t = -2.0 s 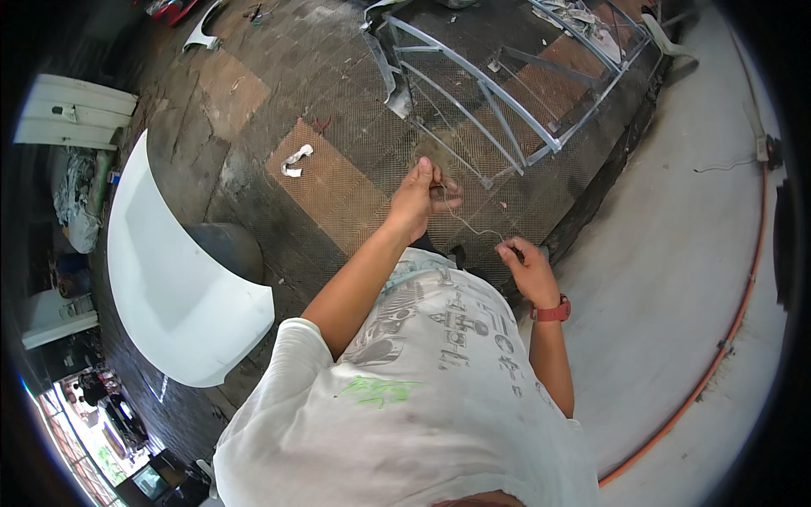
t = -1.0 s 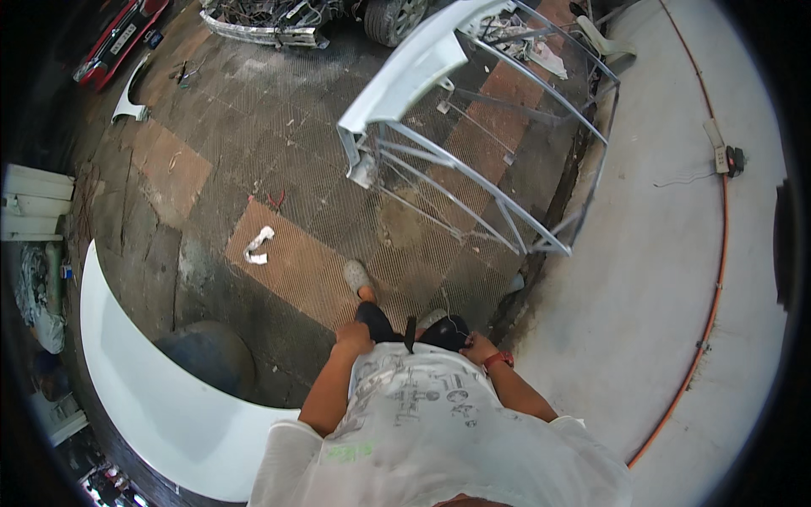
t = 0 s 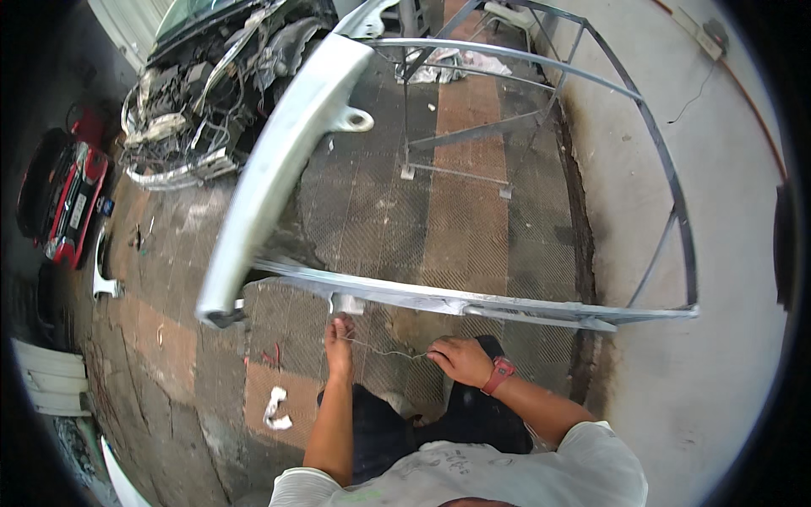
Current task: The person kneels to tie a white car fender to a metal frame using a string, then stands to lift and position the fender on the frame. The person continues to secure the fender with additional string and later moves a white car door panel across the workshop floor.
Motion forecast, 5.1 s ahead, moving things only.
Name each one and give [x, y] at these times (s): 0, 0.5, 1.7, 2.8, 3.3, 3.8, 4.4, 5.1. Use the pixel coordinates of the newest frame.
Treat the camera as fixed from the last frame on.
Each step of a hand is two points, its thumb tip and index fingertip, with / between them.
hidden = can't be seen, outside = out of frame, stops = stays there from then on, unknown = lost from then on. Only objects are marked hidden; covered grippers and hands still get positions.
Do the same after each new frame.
thin bent tie wire: [387, 352] [392, 312] [416, 275] [373, 314] [354, 309] [348, 280] [349, 273] [347, 284]
left hand: [337, 319]/[344, 316] [325, 276]/[331, 260] [330, 273]/[338, 272] [349, 300]/[348, 285] [337, 285]/[341, 278] [335, 275]/[340, 270] [338, 273]/[347, 268] [338, 286]/[350, 284]
right hand: [432, 356]/[433, 351] [432, 319]/[429, 313] [454, 307]/[452, 303] [388, 330]/[379, 322] [394, 305]/[392, 290] [350, 249]/[338, 248] [346, 260]/[339, 252] [355, 242]/[361, 242]

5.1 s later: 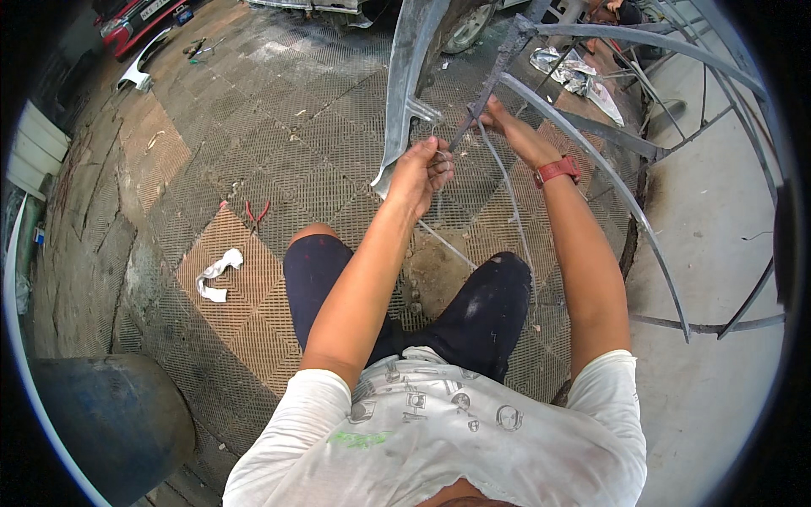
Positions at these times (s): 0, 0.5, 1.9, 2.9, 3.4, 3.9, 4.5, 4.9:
left hand: [431, 137]/[444, 145] [428, 146]/[445, 153] [449, 150]/[460, 145] [436, 152]/[456, 163] [429, 150]/[465, 154] [452, 161]/[468, 160] [445, 149]/[447, 167] [438, 139]/[436, 158]
right hand: [492, 98]/[474, 121] [468, 131]/[470, 128] [471, 154]/[469, 157] [443, 181]/[442, 184] [431, 181]/[429, 183] [445, 174]/[434, 177] [466, 165]/[451, 173] [471, 170]/[471, 170]

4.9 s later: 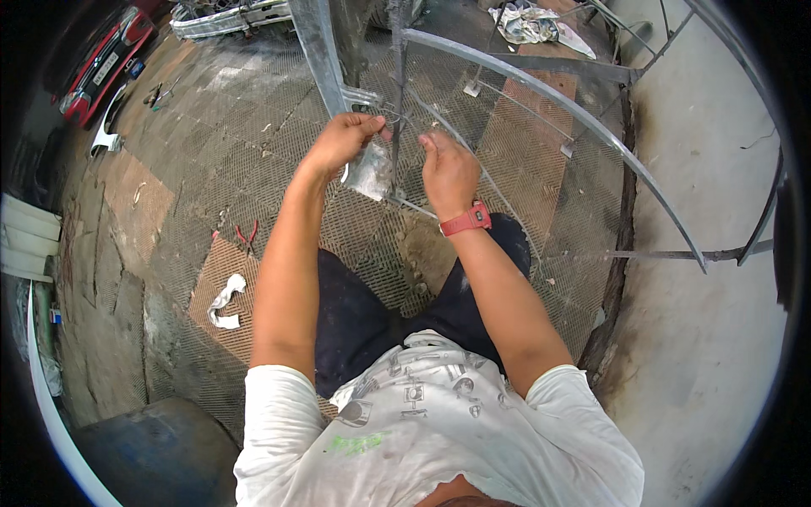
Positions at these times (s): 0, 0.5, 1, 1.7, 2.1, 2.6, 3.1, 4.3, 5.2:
thin bent tie wire: [400, 120] [399, 123] [384, 133] [390, 119] [390, 124] [397, 130] [401, 129] [389, 124] [405, 119]
left hand: [384, 118]/[388, 137] [374, 112]/[383, 130] [394, 110]/[410, 123] [431, 133]/[411, 143] [348, 145]/[344, 145] [375, 157]/[389, 148] [381, 144]/[393, 163] [372, 142]/[371, 140] [392, 140]/[416, 131]
right hand: [426, 139]/[426, 139] [416, 142]/[421, 148] [384, 149]/[371, 157] [364, 149]/[348, 163] [368, 170]/[366, 159] [415, 160]/[421, 126] [428, 135]/[428, 115] [383, 159]/[391, 144] [426, 126]/[415, 131]

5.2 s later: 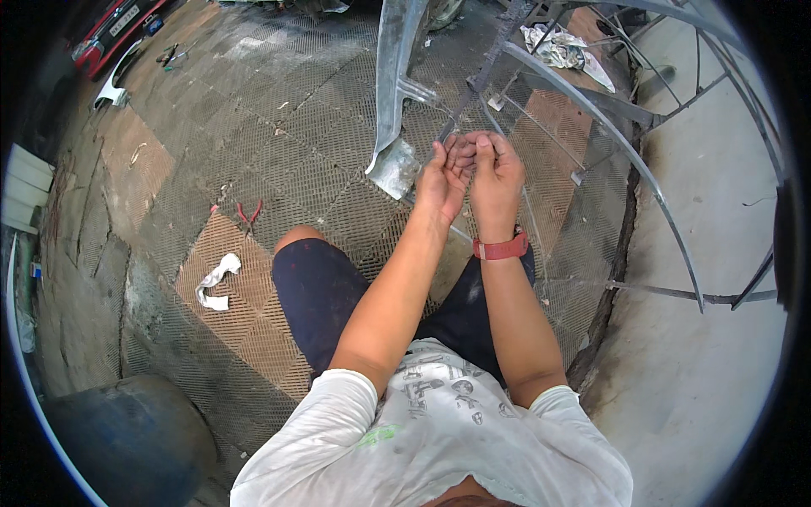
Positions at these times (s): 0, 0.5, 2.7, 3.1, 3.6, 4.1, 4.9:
thin bent tie wire: [454, 124] [458, 132] [443, 131] [446, 132] [451, 127] [443, 127] [446, 153]
left hand: [432, 142]/[456, 137] [429, 126]/[431, 140] [398, 181]/[405, 179] [420, 168]/[427, 166] [444, 167]/[434, 164] [442, 170]/[435, 168] [449, 195]/[446, 180]
right hand: [482, 137]/[468, 139] [488, 159]/[478, 153] [455, 121]/[459, 142] [464, 116]/[449, 137] [470, 122]/[453, 140] [443, 157]/[467, 130] [451, 143]/[441, 146]

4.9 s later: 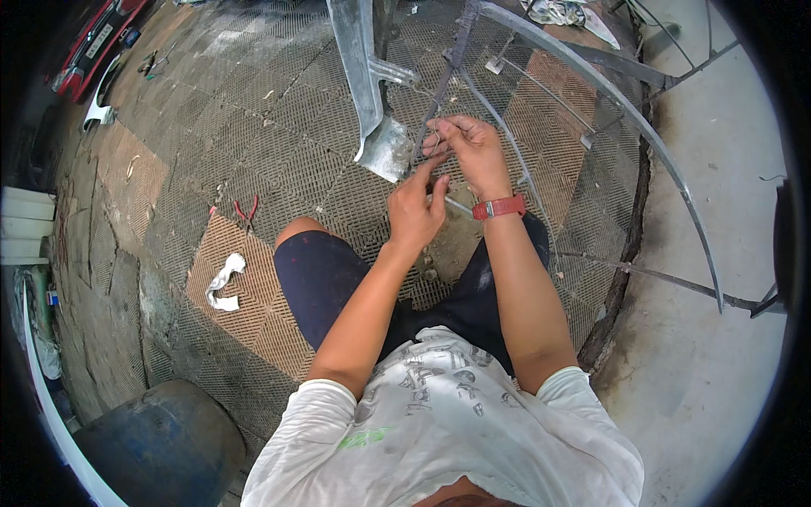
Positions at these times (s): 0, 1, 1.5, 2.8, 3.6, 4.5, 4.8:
thin bent tie wire: [437, 133] [433, 105] [433, 97] hidden hidden hidden hidden
left hand: [445, 178]/[441, 163] [447, 116]/[423, 111] [443, 109]/[426, 117] [436, 185]/[407, 155] [242, 415]/[245, 404] [88, 184]/[100, 196] [121, 130]/[131, 146]
right hand: [441, 122]/[430, 126] [451, 134]/[454, 129] [447, 117]/[445, 108] [490, 329]/[485, 304] [577, 395]/[578, 379] [95, 63]/[145, 45] outside

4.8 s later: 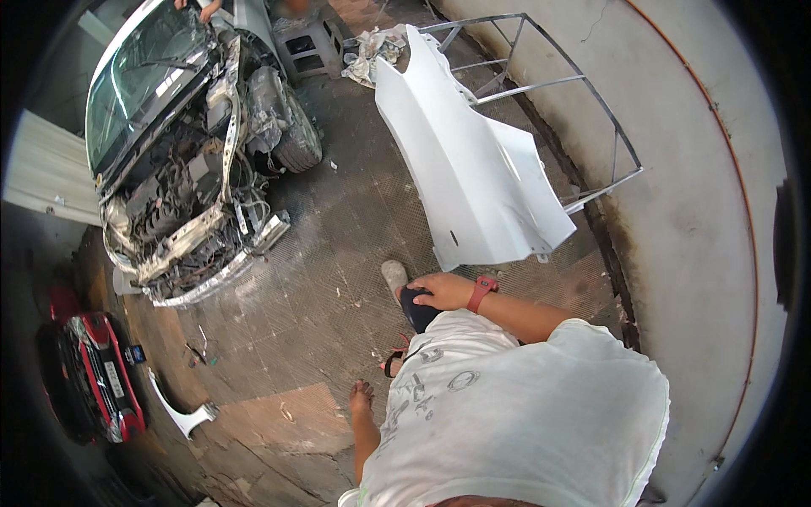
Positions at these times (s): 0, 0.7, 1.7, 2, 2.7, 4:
white car fender: [464, 165] hidden [442, 127] [444, 138] [438, 135] [445, 137]
left hand: [358, 380]/[361, 381] [286, 256]/[285, 262] [398, 64]/[402, 70] [414, 69]/[409, 84] [408, 71]/[398, 87] [469, 106]/[472, 111]
right hand: [415, 304]/[410, 288] [361, 183]/[361, 171] [497, 113]/[512, 113] [523, 140]/[537, 146] [523, 148]/[525, 157] [523, 105]/[532, 104]

